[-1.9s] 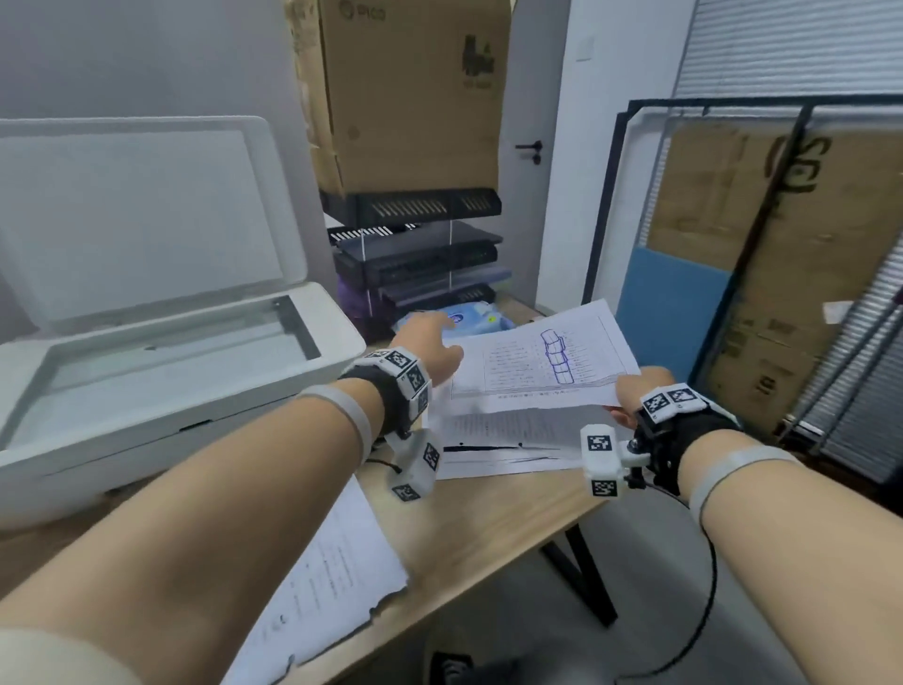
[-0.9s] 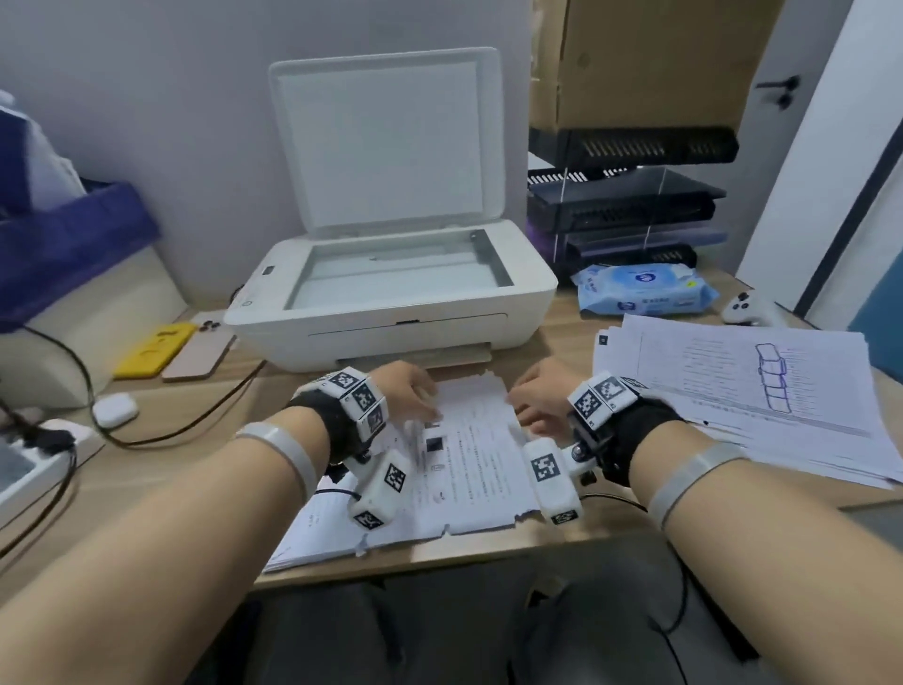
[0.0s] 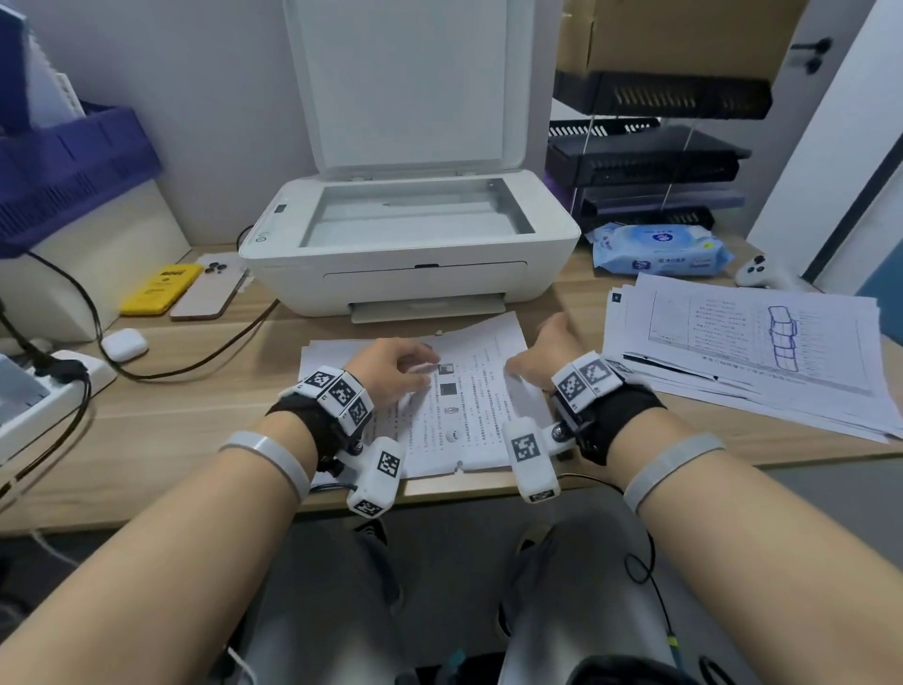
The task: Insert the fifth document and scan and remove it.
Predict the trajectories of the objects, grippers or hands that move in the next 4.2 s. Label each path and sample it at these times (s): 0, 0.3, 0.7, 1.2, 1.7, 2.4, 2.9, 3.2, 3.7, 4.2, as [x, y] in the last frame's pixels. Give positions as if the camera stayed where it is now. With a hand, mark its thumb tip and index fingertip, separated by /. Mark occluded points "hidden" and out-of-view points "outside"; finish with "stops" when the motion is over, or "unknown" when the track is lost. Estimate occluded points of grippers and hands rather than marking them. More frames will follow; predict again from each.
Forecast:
white scanner lid: [412, 78] [412, 78] [412, 78] [412, 78] [412, 78] [412, 78] [414, 72] [425, 150] [414, 190] [422, 196]
torn sheet with text and small central pictures: [444, 403] [442, 395] [441, 356] [400, 232] [393, 153] [336, 120] [336, 120] [336, 120] hidden hidden
left hand: [431, 375]/[441, 355] [394, 352]/[404, 337] [344, 354]/[311, 322] [315, 282]/[278, 246] [337, 198]/[330, 185] [331, 117]/[293, 88] [308, 97]/[296, 94] [279, 177]/[289, 159] [255, 231]/[277, 215] [247, 226]/[273, 214]
right hand: [519, 365]/[549, 335] [514, 353]/[522, 365] [541, 298]/[532, 294] [529, 252]/[547, 192] [497, 206]/[507, 197] [438, 146]/[438, 134] [363, 73]/outside [350, 145]/[351, 137] [347, 221]/[362, 220] [369, 219]/[363, 220]

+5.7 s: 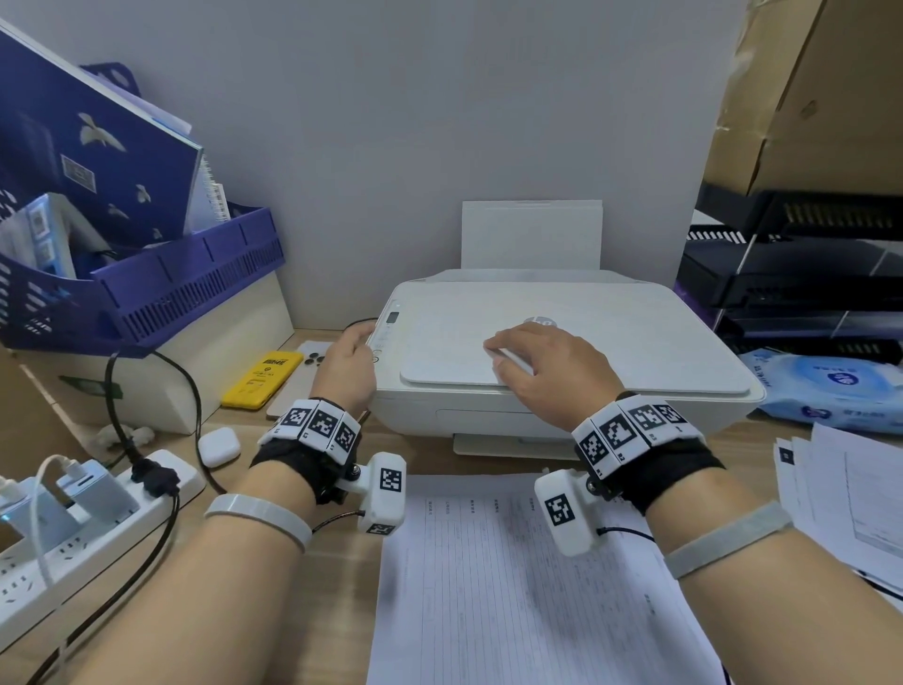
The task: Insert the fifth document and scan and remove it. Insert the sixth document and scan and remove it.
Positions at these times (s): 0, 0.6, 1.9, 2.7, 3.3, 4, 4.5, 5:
white scanner lid: [562, 331] [562, 331] [551, 329] [563, 264] [560, 218] [550, 192] stops
torn sheet with text and small central pictures: [542, 322] [542, 322] [542, 322] [542, 322] [542, 322] [564, 322] [631, 343] outside
left hand: [362, 344]/[380, 323] [363, 344]/[380, 323] [433, 317]/[465, 295] [425, 169]/[415, 173] [395, 172]/[399, 196] [490, 254]/[486, 239] [549, 314]/[527, 320] [768, 358]/[768, 357]
right hand: [501, 355]/[488, 349] [503, 354]/[489, 347] [657, 345]/[685, 319] [718, 282]/[757, 251] [682, 219]/[733, 187] [645, 312]/[662, 290] [706, 342]/[723, 316] outside

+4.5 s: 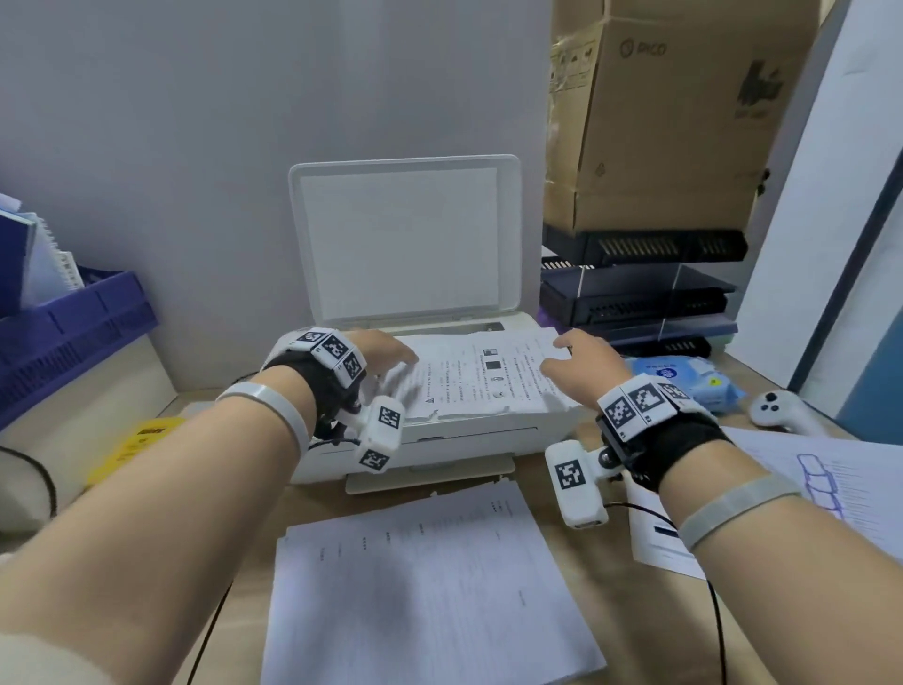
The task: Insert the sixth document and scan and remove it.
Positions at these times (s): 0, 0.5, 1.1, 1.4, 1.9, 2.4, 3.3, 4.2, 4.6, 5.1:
torn sheet with text and small central pictures: [476, 373] [688, 414] [887, 536] [867, 549] stops
sheet with faint lined table: [423, 593] [423, 593] [423, 593] [423, 593] [423, 593] [431, 622] [454, 611] [452, 361] [423, 366] [418, 369]
left hand: [418, 353]/[404, 359] [583, 372]/[588, 369] [724, 516]/[712, 497] [658, 498]/[664, 492] [444, 550]/[449, 539] [429, 563]/[429, 518] [437, 587]/[403, 507] [346, 390]/[333, 394] [330, 373]/[325, 344] [343, 383]/[326, 387]
right hand: [546, 362]/[561, 338] [795, 433]/[770, 425] outside [773, 502]/[754, 497] [539, 524]/[544, 519] [517, 533]/[527, 539] [523, 562]/[522, 564] [567, 364]/[555, 369] [511, 359]/[508, 343] [509, 372]/[499, 355]

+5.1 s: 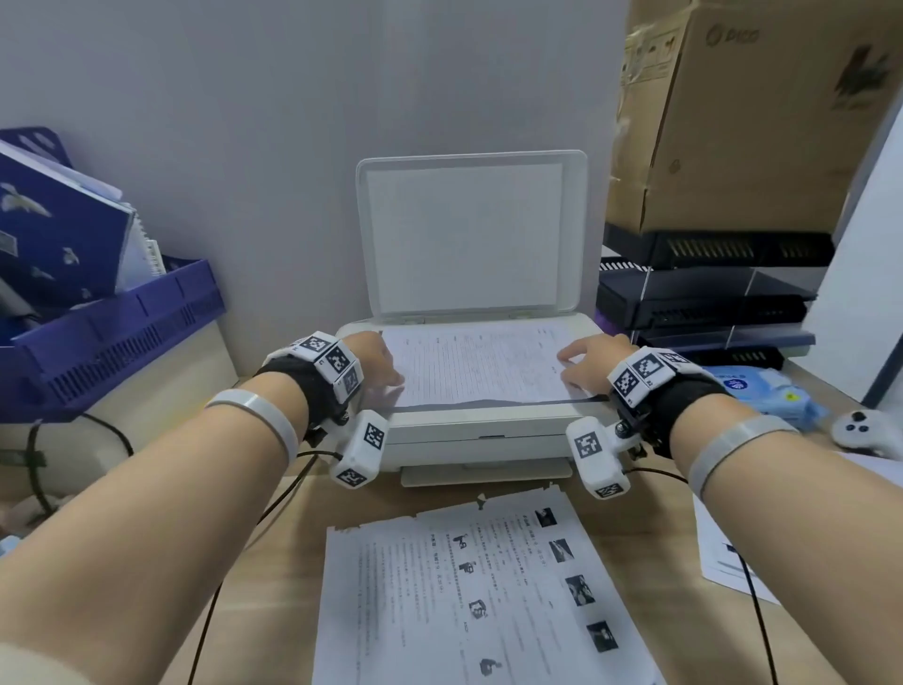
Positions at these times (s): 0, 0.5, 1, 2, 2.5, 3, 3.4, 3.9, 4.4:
white scanner lid: [473, 234] [470, 234] [474, 246] [489, 364] stops
left hand: [401, 374]/[383, 378] [389, 286]/[366, 253] [372, 263]/[370, 269] [306, 387]/[328, 371] [303, 390]/[335, 369] [305, 388]/[318, 366] stops
right hand: [569, 372]/[557, 354] [517, 297]/[515, 303] [453, 224]/[477, 197] [446, 374]/[452, 359] [450, 382]/[450, 376] stops

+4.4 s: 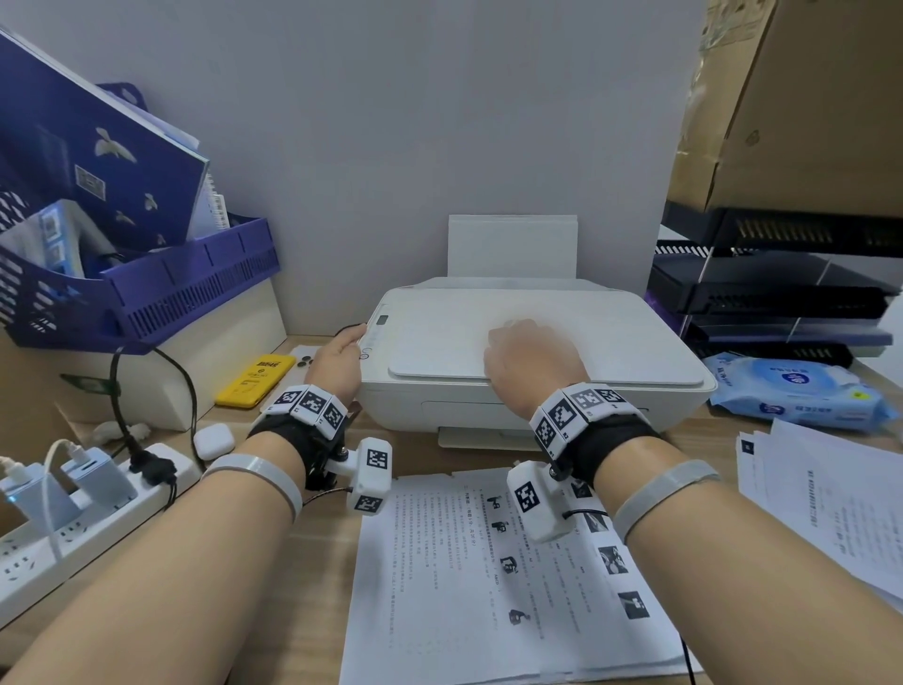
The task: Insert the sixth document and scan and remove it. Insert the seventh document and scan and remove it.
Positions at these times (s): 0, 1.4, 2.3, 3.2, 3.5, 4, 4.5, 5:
white scanner lid: [536, 332] [531, 327] [538, 242] [520, 205] [528, 206] stops
sheet with faint lined table: hidden hidden [515, 315] [518, 329] [598, 313] outside outside [810, 529]
left hand: [351, 343]/[366, 325] [422, 289]/[422, 290] [429, 187]/[402, 208] [470, 195]/[445, 206] [539, 216]/[510, 226] [858, 402]/[848, 385] [836, 506]/[838, 487] [581, 504]/[579, 499]
right hand: [497, 349]/[497, 347] [592, 349]/[582, 340] [612, 270]/[623, 295] [633, 332]/[617, 319] [714, 346]/[693, 321] outside outside [656, 508]/[652, 510]

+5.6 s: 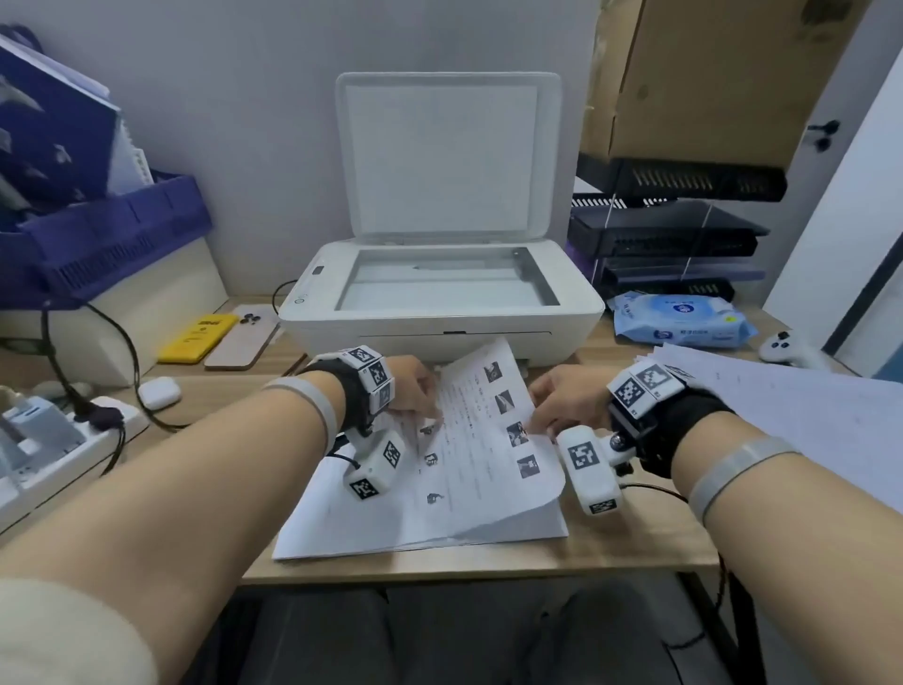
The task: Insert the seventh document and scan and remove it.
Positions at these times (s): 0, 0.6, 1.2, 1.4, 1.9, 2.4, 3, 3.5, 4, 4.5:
white scanner lid: [449, 158] [449, 158] [449, 158] [449, 158] [445, 154] [452, 160] [451, 229] [452, 268] stops
torn sheet with text and four dark photos: [444, 452] [482, 248] [447, 275] [448, 275] [430, 270] [430, 270] [430, 270] hidden hidden hidden
left hand: [438, 416]/[427, 407] [384, 284]/[348, 305] [377, 288]/[373, 280] [384, 286]/[368, 288] [374, 205]/[350, 184] [365, 156]/[342, 156] [327, 262]/[323, 245] [289, 286]/[311, 275] [286, 281]/[309, 271] [286, 286]/[305, 270]
right hand: [532, 439]/[523, 431] [601, 259]/[598, 260] [527, 279]/[522, 278] [533, 285]/[524, 271] [485, 216]/[480, 205] [460, 178]/[471, 133] [435, 239]/[449, 230] [447, 271]/[431, 268] [427, 290]/[421, 280] [425, 291]/[421, 277]

